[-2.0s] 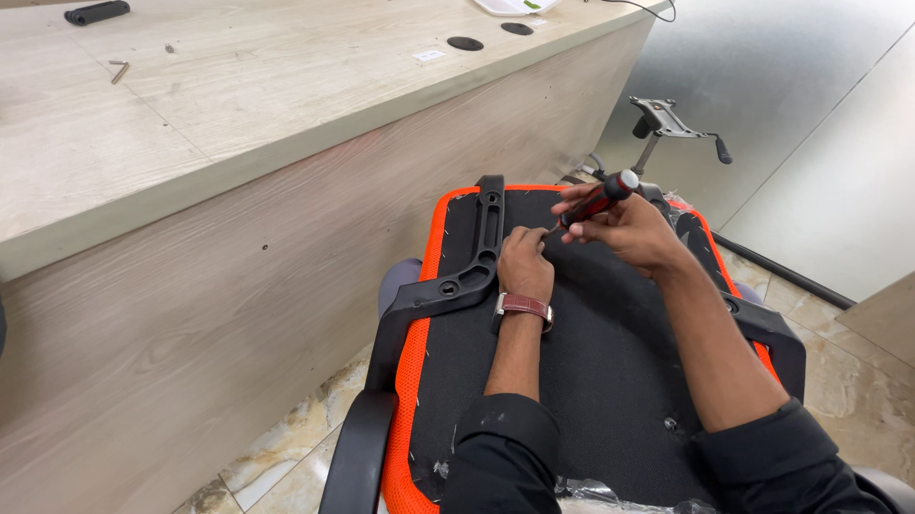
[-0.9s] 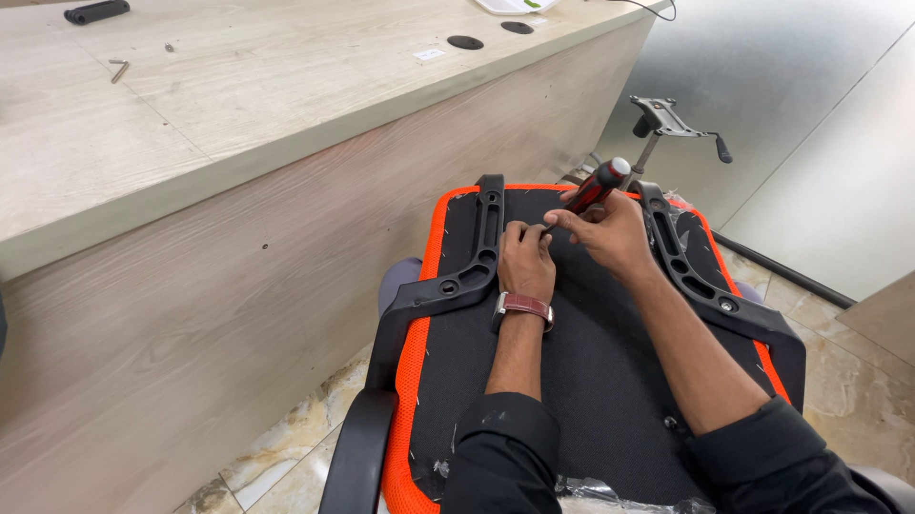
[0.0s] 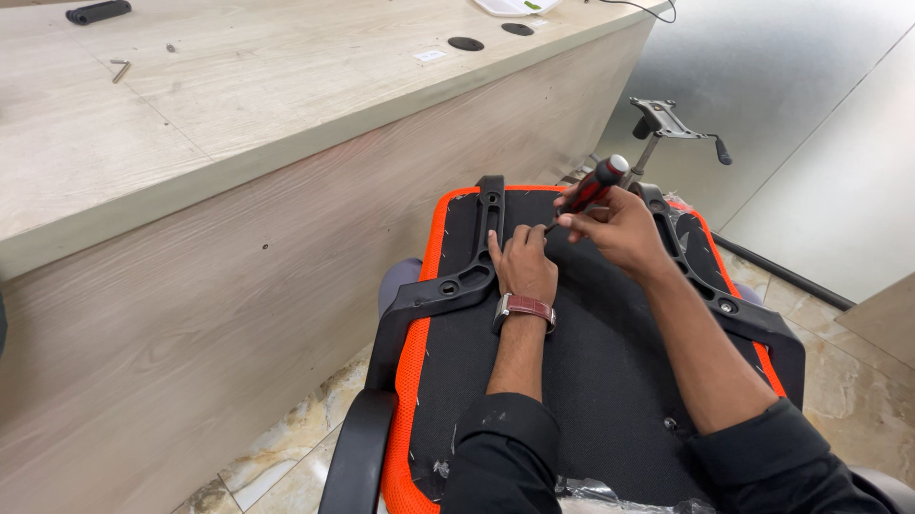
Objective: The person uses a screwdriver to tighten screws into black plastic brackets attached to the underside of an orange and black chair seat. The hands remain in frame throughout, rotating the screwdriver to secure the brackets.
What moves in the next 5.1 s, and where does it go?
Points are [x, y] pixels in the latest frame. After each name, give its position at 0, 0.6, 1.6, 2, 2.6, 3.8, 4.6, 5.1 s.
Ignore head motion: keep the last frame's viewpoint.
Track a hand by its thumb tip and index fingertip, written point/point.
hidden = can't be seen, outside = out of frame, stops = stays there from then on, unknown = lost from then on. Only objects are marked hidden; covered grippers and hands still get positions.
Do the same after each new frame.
red and black screwdriver: [586, 193] [572, 195] [581, 197] [584, 206] [573, 198] [570, 198] [564, 202] [577, 191]
right hand: [561, 218]/[569, 196] [545, 223]/[560, 203] [552, 226]/[563, 200] [561, 226]/[558, 193] [549, 227]/[560, 203] [540, 225]/[554, 206] [547, 229]/[544, 205] [554, 219]/[555, 192]

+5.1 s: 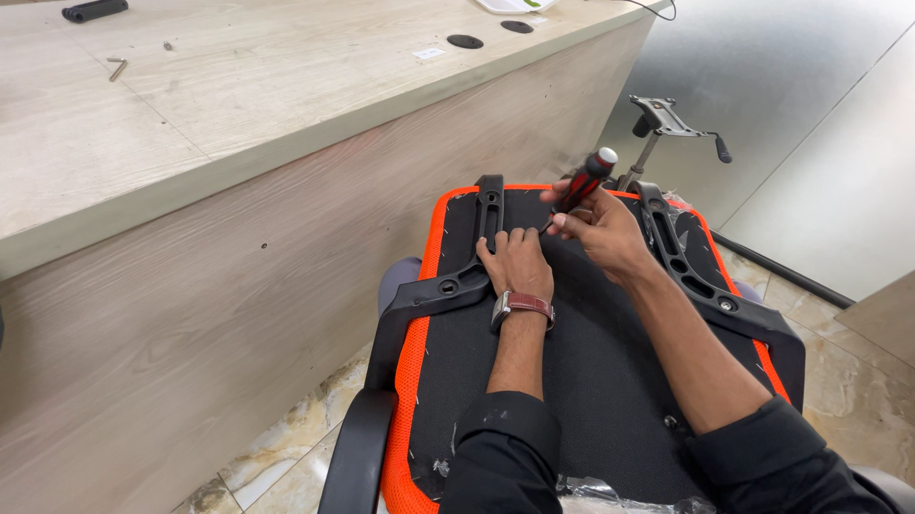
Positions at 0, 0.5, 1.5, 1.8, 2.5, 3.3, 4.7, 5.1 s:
red and black screwdriver: [578, 190] [569, 187] [565, 186] [565, 185] [740, 179] [723, 194] [711, 192] [711, 194]
left hand: [531, 253]/[532, 239] [531, 244]/[534, 243] [532, 249]/[532, 241] [531, 257]/[531, 241] [639, 269]/[640, 254] [636, 257]/[642, 253] stops
right hand: [554, 217]/[555, 191] [551, 218]/[557, 184] [543, 215]/[550, 191] [540, 214]/[554, 191] [715, 192]/[726, 176] [702, 202]/[707, 199] [676, 206]/[694, 193] [676, 204]/[692, 192]

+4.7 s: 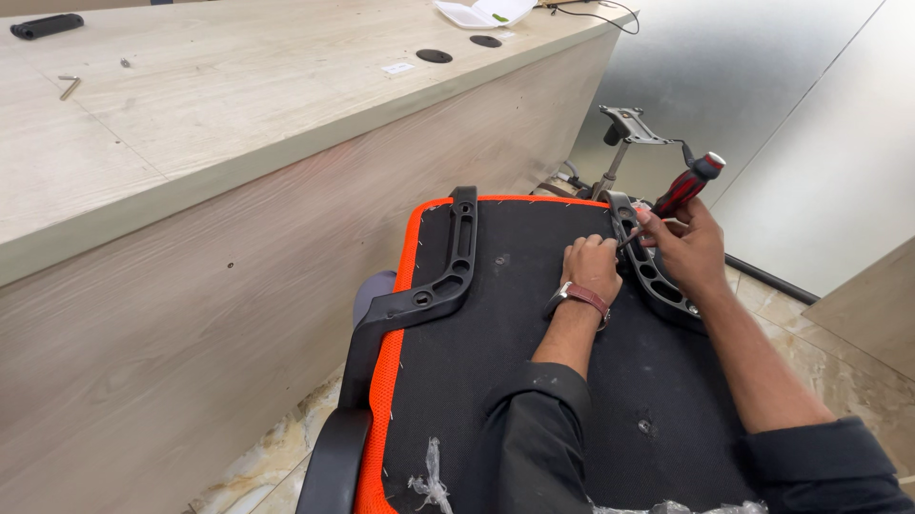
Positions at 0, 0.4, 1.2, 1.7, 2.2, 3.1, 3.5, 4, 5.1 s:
right hand: [643, 213]/[659, 200] [643, 211]/[658, 200] [637, 221]/[636, 201] [643, 222]/[650, 198] [646, 223]/[651, 202] [645, 232]/[647, 206] [655, 227]/[653, 202] stops

